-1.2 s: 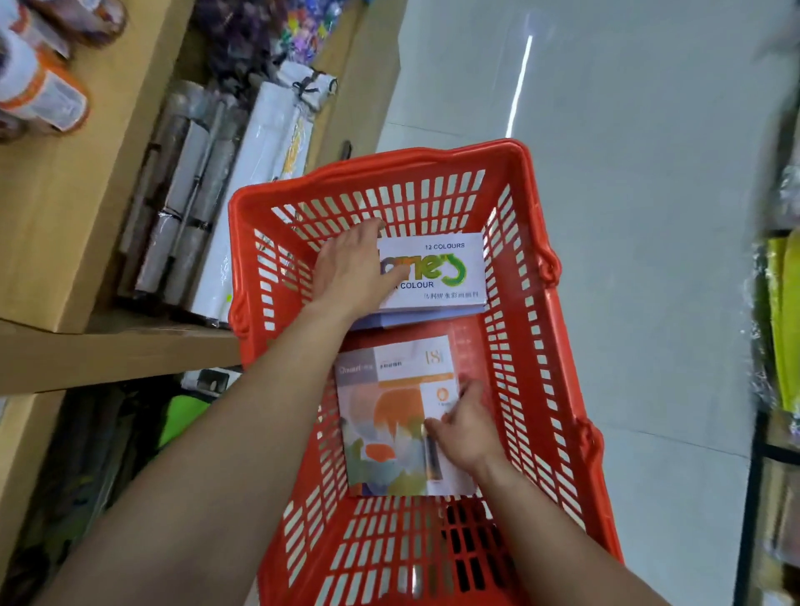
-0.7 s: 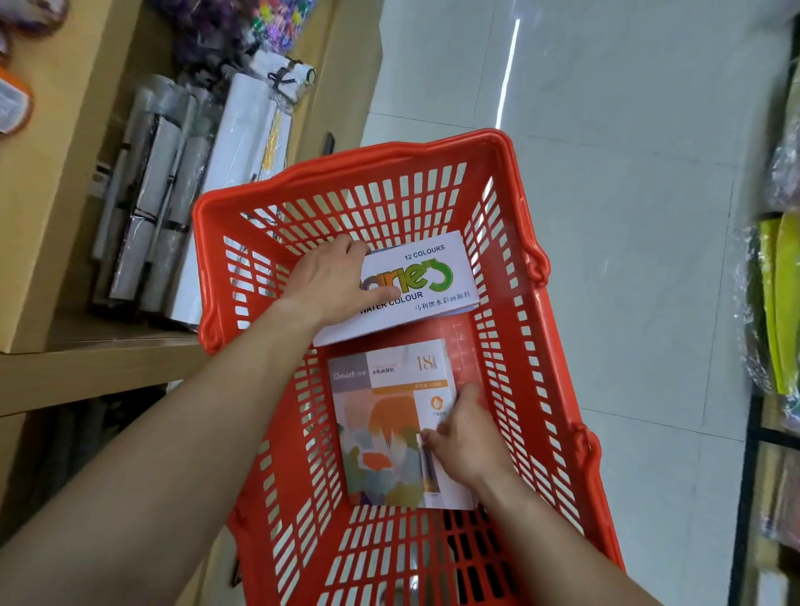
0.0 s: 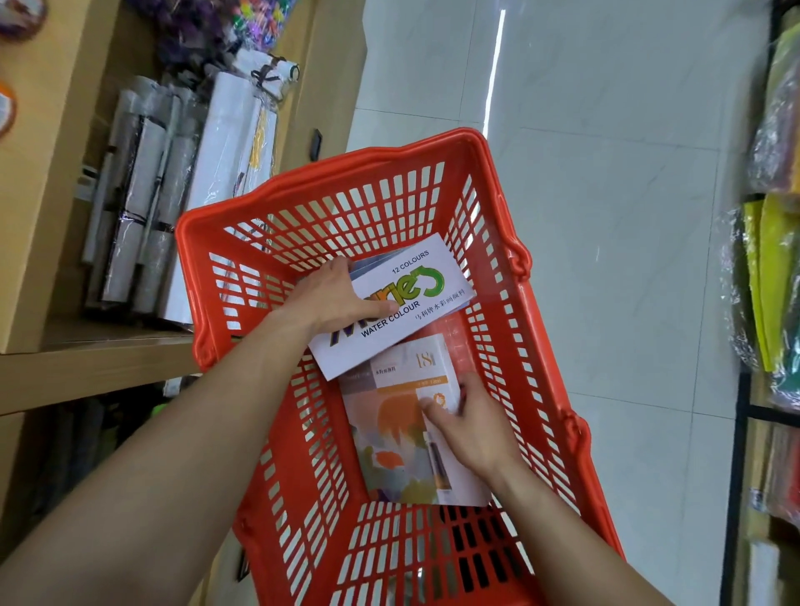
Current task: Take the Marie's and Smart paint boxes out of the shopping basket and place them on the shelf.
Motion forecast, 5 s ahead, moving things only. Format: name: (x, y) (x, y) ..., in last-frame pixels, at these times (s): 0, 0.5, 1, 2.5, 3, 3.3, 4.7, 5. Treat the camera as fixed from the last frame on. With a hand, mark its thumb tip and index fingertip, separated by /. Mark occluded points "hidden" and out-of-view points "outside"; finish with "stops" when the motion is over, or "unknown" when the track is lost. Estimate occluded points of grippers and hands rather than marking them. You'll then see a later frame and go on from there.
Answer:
stack of Marie's watercolour boxes: (388, 306) (383, 326) (386, 320) (374, 393) outside hidden hidden hidden
Smart 18-colour paint box: (410, 422) (418, 441) (420, 433) (451, 480) (467, 599) hidden hidden hidden
left hand: (401, 306)/(356, 279) (385, 337)/(359, 294) (391, 326)/(371, 299) (394, 409)/(324, 320) outside/(194, 441) unknown
right hand: (426, 399)/(443, 384) (438, 408)/(448, 402) (442, 399)/(457, 387) (453, 441)/(475, 437) (494, 516)/(530, 480) unknown

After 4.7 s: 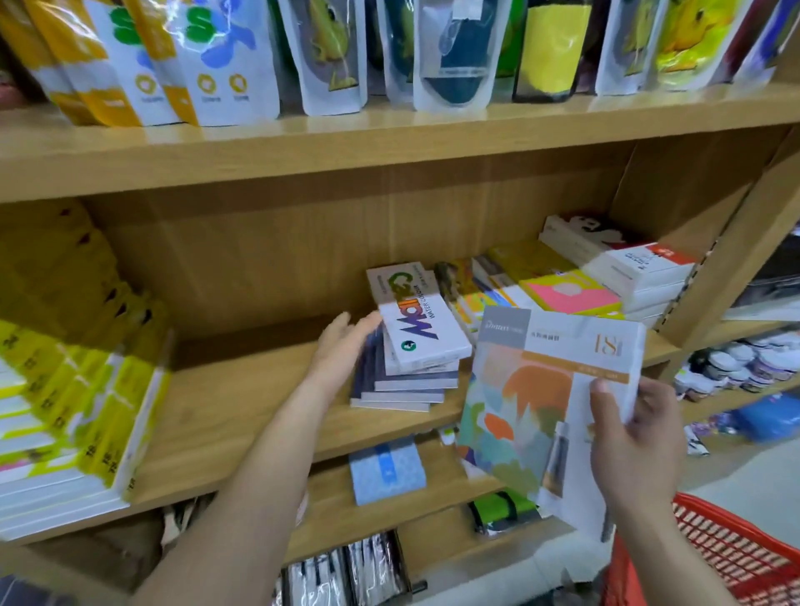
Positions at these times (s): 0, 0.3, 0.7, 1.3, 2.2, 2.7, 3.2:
stack of Marie's watercolour boxes: (410, 335) (422, 329) (429, 323) (429, 323) (429, 323) (436, 314) (435, 316)
Smart 18-colour paint box: (548, 410) (557, 454) (535, 491) (273, 409) (285, 366) stops
left hand: (380, 312)/(361, 316) (420, 377)/(386, 343) (395, 393)/(374, 355) (273, 498)/(240, 433) (377, 393)/(357, 354) (441, 343)/(407, 311) (412, 342)/(399, 312)
right hand: (608, 382)/(619, 387) (618, 428)/(631, 432) (595, 460)/(604, 457) (316, 355)/(320, 363) (462, 369)/(462, 353) (472, 340)/(476, 313) (456, 344)/(457, 316)

